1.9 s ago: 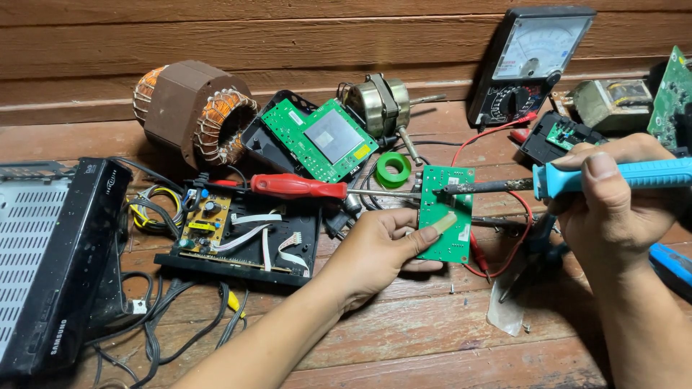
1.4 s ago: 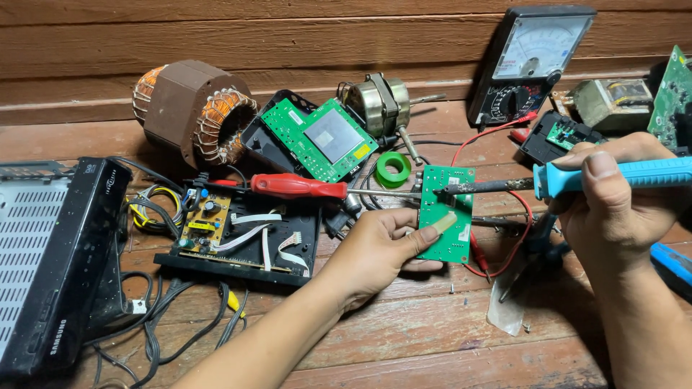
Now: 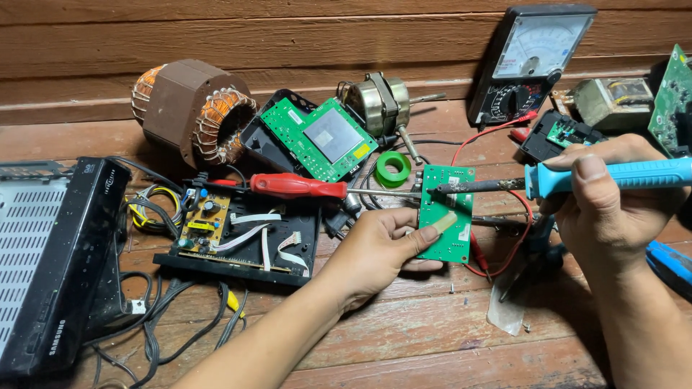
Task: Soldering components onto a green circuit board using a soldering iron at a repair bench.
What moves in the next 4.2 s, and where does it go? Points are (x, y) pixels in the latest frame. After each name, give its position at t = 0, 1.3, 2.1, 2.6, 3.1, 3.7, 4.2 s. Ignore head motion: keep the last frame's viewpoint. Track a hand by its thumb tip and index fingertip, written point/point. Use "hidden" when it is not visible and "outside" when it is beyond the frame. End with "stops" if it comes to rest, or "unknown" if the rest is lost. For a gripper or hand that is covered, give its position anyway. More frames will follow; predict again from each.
blue-handled soldering iron: (566, 179) (564, 184) (572, 184) (589, 174) (491, 160) (467, 165) (473, 161)
left hand: (441, 229)/(452, 224) (442, 229)/(453, 223) (443, 229)/(454, 221) (440, 230)/(450, 224) (442, 227)/(453, 213) (444, 228)/(446, 225) (351, 217)/(375, 185)
right hand: (584, 159)/(568, 167) (576, 162)/(561, 169) (592, 165)/(580, 172) (630, 161)/(593, 159) (467, 256)/(473, 173) (449, 264)/(451, 171) (460, 264)/(459, 165)

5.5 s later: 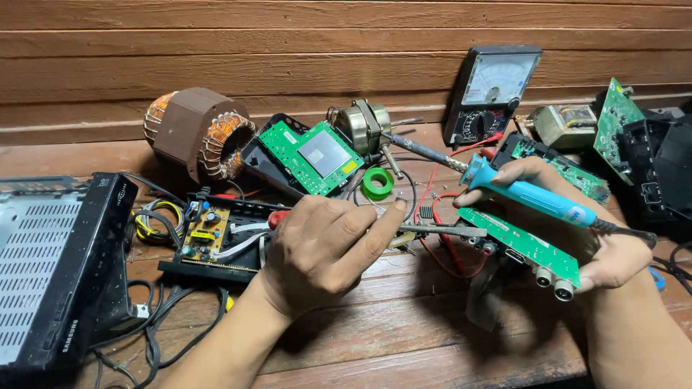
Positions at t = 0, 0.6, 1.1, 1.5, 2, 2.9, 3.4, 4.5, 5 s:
small green circuit board: (519, 246) (496, 235) (476, 227) (456, 223) (439, 221) (436, 221) (428, 222) stops
blue-handled soldering iron: (500, 182) (490, 172) (480, 171) (467, 170) (452, 178) (452, 176) (442, 182) (556, 186) (535, 197)
red-handled screwdriver: (376, 226) (365, 218) (353, 210) (351, 208) (344, 201) (330, 200) stops
left hand: (376, 224)/(401, 208) (383, 216)/(396, 203) (376, 206)/(388, 199) (364, 202)/(385, 195) (361, 196)/(376, 193) (429, 255)/(407, 234) (423, 243)/(423, 248) (422, 236)/(418, 245) (422, 235)/(402, 248)
right hand: (586, 282)/(498, 181) (541, 276)/(484, 172) (507, 275)/(469, 173) (471, 268)/(454, 174) (444, 267)/(440, 184) (436, 268)/(438, 184) (427, 268)/(429, 189) (577, 168)/(555, 179) (548, 182)/(534, 185)

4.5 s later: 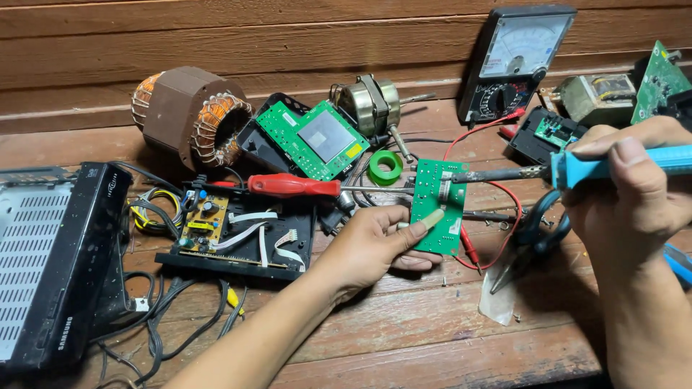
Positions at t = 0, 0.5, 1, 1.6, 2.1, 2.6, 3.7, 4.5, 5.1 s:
blue-handled soldering iron: (588, 169) (562, 182) (557, 182) (554, 182) (550, 183) (550, 183) (555, 176) (566, 175) (559, 176)
left hand: (432, 224)/(428, 233) (433, 223)/(411, 236) (433, 223)/(422, 235) (433, 222)/(418, 235) (431, 224)/(413, 237) (433, 222)/(420, 236) (429, 225)/(425, 235) (431, 224)/(434, 231) (431, 224)/(435, 229)
right hand: (616, 148)/(587, 161) (579, 164)/(561, 168) (571, 165)/(557, 170) (566, 165)/(551, 168) (561, 165)/(549, 170) (561, 165)/(548, 169) (569, 158)/(556, 161) (587, 158)/(578, 165) (577, 157)/(568, 162)

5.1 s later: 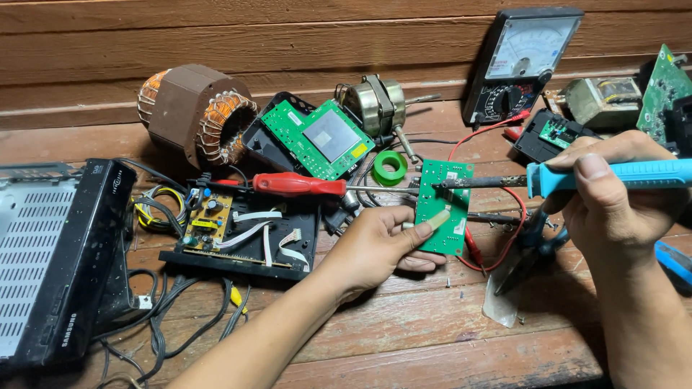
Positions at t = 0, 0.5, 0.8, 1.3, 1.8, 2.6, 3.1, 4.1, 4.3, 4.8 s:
left hand: (436, 225)/(440, 231) (438, 224)/(432, 235) (439, 224)/(431, 235) (440, 224)/(425, 236) (439, 224)/(426, 237) (437, 225)/(438, 233) (437, 226)/(440, 232) (436, 226)/(437, 232) (437, 226)/(438, 232) (439, 224)/(427, 237)
right hand: (585, 159)/(575, 165) (584, 165)/(567, 171) (579, 168)/(563, 171) (580, 166)/(563, 169) (569, 168)/(553, 172) (587, 158)/(576, 172) (585, 158)/(576, 170) (572, 163)/(560, 164) (575, 164)/(561, 165) (569, 167)/(554, 169)

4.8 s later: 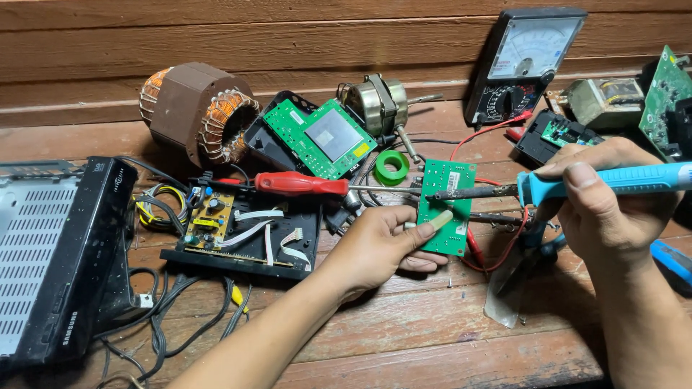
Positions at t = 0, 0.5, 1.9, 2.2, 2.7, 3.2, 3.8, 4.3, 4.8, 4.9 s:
blue-handled soldering iron: (559, 186) (558, 186) (565, 185) (566, 186) (572, 180) (569, 179) (563, 180) (561, 180) (564, 180) (566, 184)
right hand: (572, 168)/(557, 170) (571, 167)/(558, 170) (583, 169)/(564, 172) (582, 169)/(564, 172) (590, 159)/(582, 169) (586, 158)/(574, 171) (577, 162)/(564, 165) (576, 162)/(563, 165) (581, 163)/(565, 169) (584, 168)/(570, 172)

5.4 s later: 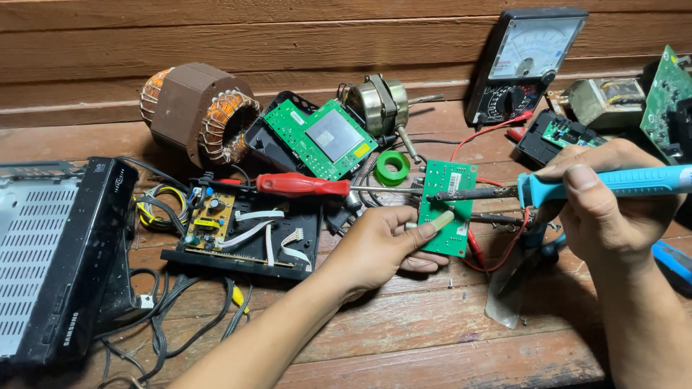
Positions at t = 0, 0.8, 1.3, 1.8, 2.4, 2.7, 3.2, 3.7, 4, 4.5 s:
left hand: (441, 225)/(420, 238) (443, 225)/(432, 237) (443, 225)/(427, 238) (443, 225)/(431, 238) (439, 227)/(436, 236) (439, 226)/(431, 237) (437, 227)/(434, 237) (437, 228)/(442, 234) (439, 228)/(436, 236) (440, 226)/(426, 238)
right hand: (572, 170)/(556, 174) (584, 170)/(565, 171) (584, 169)/(564, 173) (588, 167)/(569, 174) (590, 162)/(581, 175) (589, 162)/(583, 173) (582, 163)/(567, 168) (579, 161)/(566, 167) (583, 163)/(570, 169) (573, 169)/(558, 172)

